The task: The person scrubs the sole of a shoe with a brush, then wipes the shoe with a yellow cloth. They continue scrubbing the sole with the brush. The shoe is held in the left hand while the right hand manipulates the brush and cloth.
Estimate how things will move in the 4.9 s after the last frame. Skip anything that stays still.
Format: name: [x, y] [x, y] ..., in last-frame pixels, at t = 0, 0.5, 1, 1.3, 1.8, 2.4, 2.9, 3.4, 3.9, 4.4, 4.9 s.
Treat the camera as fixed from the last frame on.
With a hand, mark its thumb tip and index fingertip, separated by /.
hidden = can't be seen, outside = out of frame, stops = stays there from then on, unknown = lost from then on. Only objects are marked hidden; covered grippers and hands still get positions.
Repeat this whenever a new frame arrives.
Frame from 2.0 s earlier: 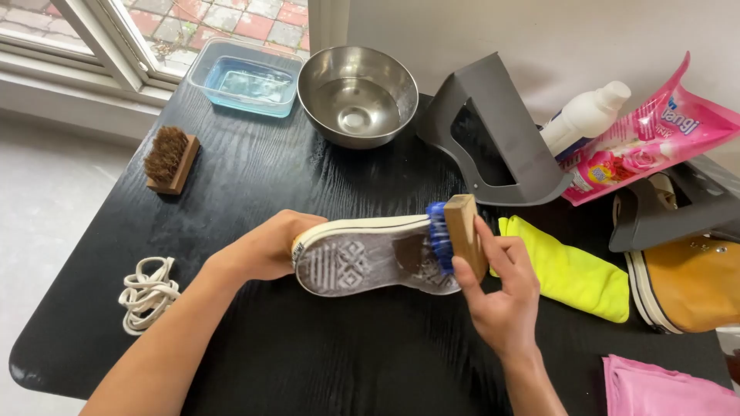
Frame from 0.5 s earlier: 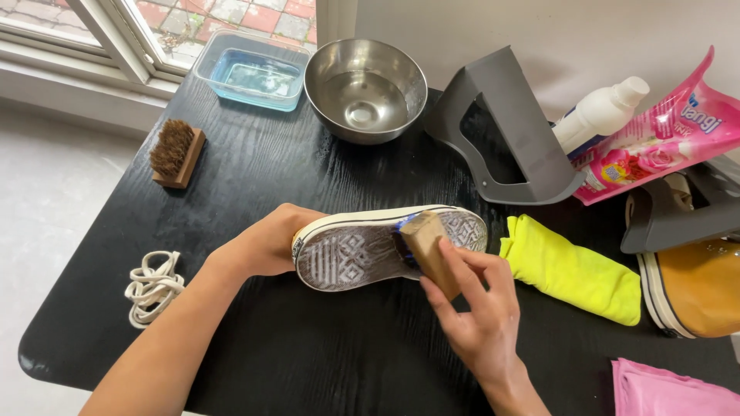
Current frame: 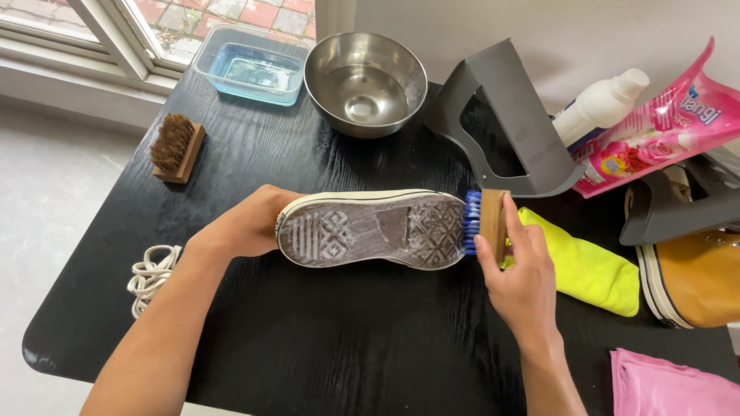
yellow canvas sneaker with brown sole: [372, 230] [371, 228] [371, 229] [372, 230] [376, 225] [371, 214] [371, 213] [373, 215] [375, 217] [375, 220] [374, 225]
wooden brush with blue bristles: [486, 225] [465, 230] [478, 220] [466, 222] [430, 240] [475, 223] [483, 224] [485, 225] [483, 223] [488, 217] [470, 221]
left hand: [305, 242]/[314, 232] [312, 237]/[309, 232] [316, 237]/[323, 225] [303, 230]/[334, 219] [321, 237]/[339, 169] [323, 236]/[336, 191] [320, 230]/[320, 206] [319, 232]/[310, 222] [322, 233]/[309, 225] [321, 234]/[304, 227] [321, 242]/[308, 234]
right hand: [483, 238]/[510, 198] [461, 249]/[484, 205] [474, 239]/[496, 204] [464, 243]/[483, 211] [431, 273]/[445, 234] [472, 243]/[491, 204] [481, 238]/[499, 203] [488, 240]/[504, 209] [486, 236]/[502, 208] [484, 229]/[506, 205] [466, 240]/[488, 207]

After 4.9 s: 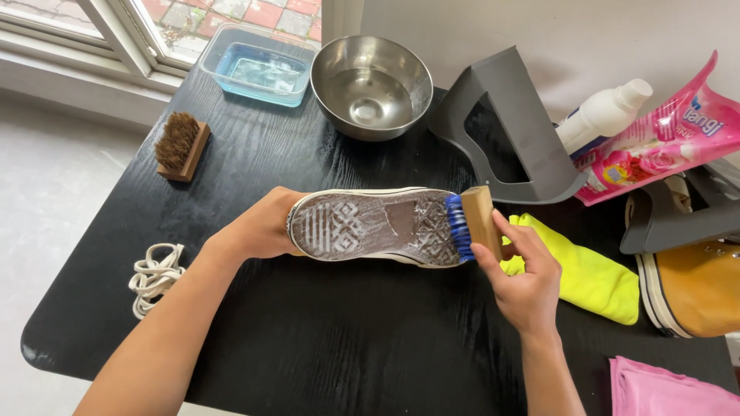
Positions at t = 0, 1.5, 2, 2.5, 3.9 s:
wooden brush with blue bristles: [475, 225] [465, 227] [438, 243] [455, 235] [494, 232]
right hand: [471, 244]/[494, 211] [455, 244]/[484, 214] [432, 265]/[454, 236] [446, 255]/[471, 225] [493, 244]/[517, 220]

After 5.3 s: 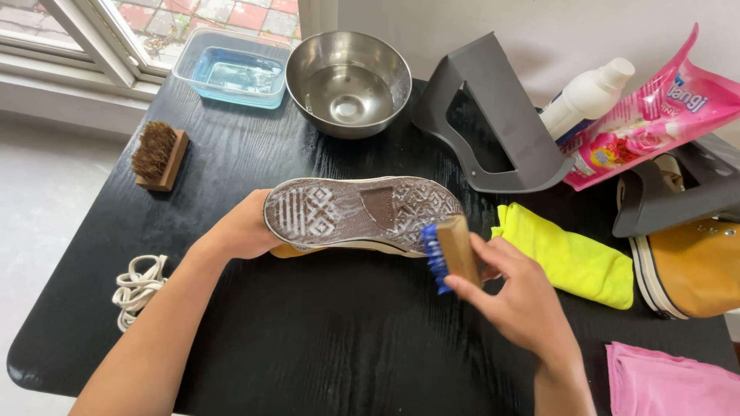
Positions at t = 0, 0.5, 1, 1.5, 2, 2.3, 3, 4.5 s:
yellow canvas sneaker with brown sole: [363, 217] [360, 212] [359, 213] [361, 213] [358, 209] [359, 206] [363, 207] [372, 205]
wooden brush with blue bristles: [452, 254] [472, 234] [430, 230] [421, 226] [363, 223] [346, 222] [311, 192] [380, 216]
left hand: [310, 232]/[309, 223] [310, 230]/[310, 222] [314, 254]/[323, 202] [322, 251]/[331, 185] [325, 254]/[335, 190] [330, 252]/[327, 196] [335, 248]/[325, 211] [328, 216]/[323, 212]
right hand: [447, 283]/[459, 238] [468, 257]/[485, 216] [442, 256]/[434, 212] [431, 249]/[424, 211] [377, 247]/[366, 202] [358, 251]/[344, 205] [330, 217]/[310, 169] [395, 242]/[382, 197]

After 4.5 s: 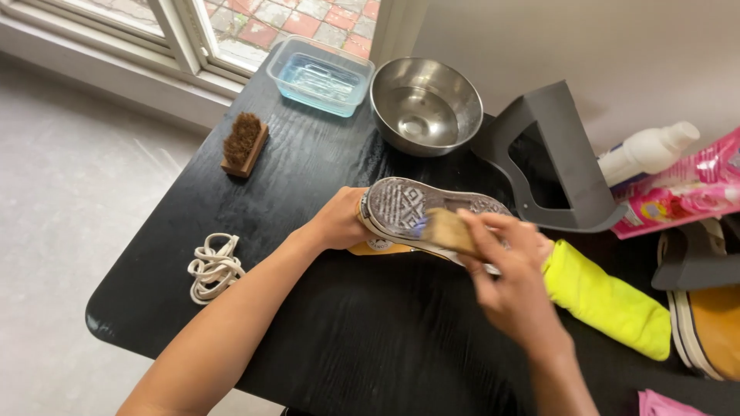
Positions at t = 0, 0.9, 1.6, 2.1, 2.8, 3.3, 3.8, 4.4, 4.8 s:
wooden brush with blue bristles: [452, 232] [430, 229] [415, 222] [436, 196] [427, 182] [410, 221] [459, 203] [440, 219] [455, 205]
left hand: [392, 225]/[386, 220] [399, 231]/[385, 218] [397, 230]/[384, 218] [403, 236]/[391, 221] [403, 234]/[390, 220] [389, 223]/[379, 225] [398, 232]/[395, 214] stops
right hand: [462, 259]/[458, 215] [433, 254]/[435, 211] [426, 248]/[418, 203] [448, 226]/[447, 178] [436, 207]/[439, 160] [428, 243]/[411, 204] [471, 228]/[461, 185] [458, 243]/[443, 201] [473, 229]/[459, 185]

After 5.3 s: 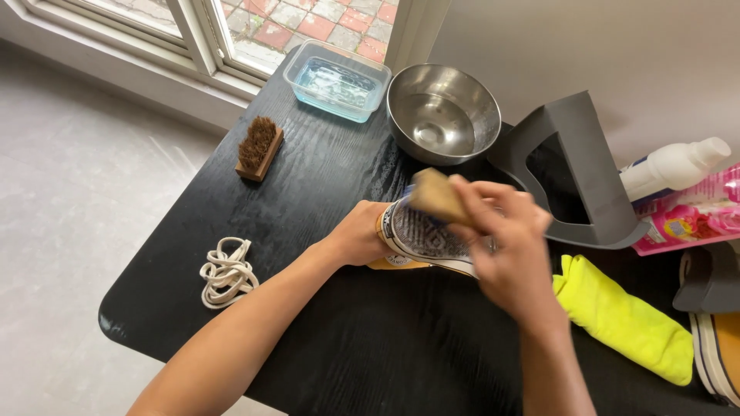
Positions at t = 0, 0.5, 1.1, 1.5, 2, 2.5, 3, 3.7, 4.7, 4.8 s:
wooden brush with blue bristles: [441, 199] [442, 213] [433, 237] [438, 217] [418, 207] [445, 201] [429, 231] [459, 244] [452, 213] [468, 197]
right hand: [453, 228]/[453, 181] [458, 237]/[447, 194] [450, 258]/[432, 221] [455, 239]/[440, 201] [433, 234]/[427, 188] [461, 228]/[453, 184] [446, 253]/[431, 214] [470, 272]/[458, 230] [464, 243]/[457, 195] [476, 222]/[476, 180]

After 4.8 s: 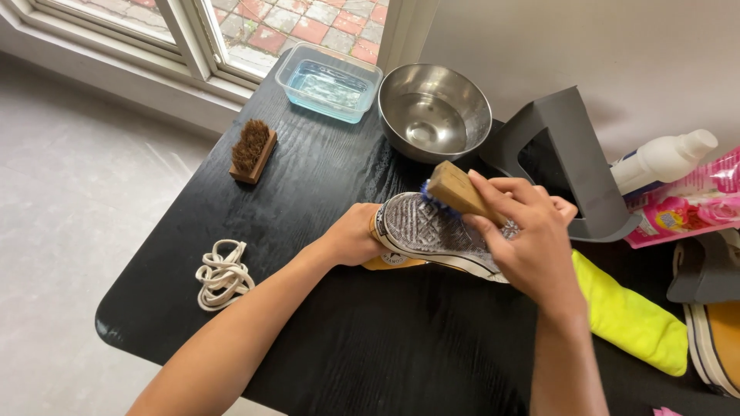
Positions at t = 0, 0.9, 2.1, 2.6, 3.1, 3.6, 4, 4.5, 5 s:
wooden brush with blue bristles: [460, 194] [441, 198] [429, 230] [436, 205] [432, 232] [440, 192] [416, 218] [431, 199] [445, 227]
right hand: [469, 219]/[468, 177] [456, 226]/[446, 182] [451, 254]/[432, 214] [452, 237]/[445, 187] [452, 260]/[435, 214] [453, 226]/[450, 177] [435, 242]/[417, 199] [449, 231]/[442, 182] [463, 253]/[448, 210]

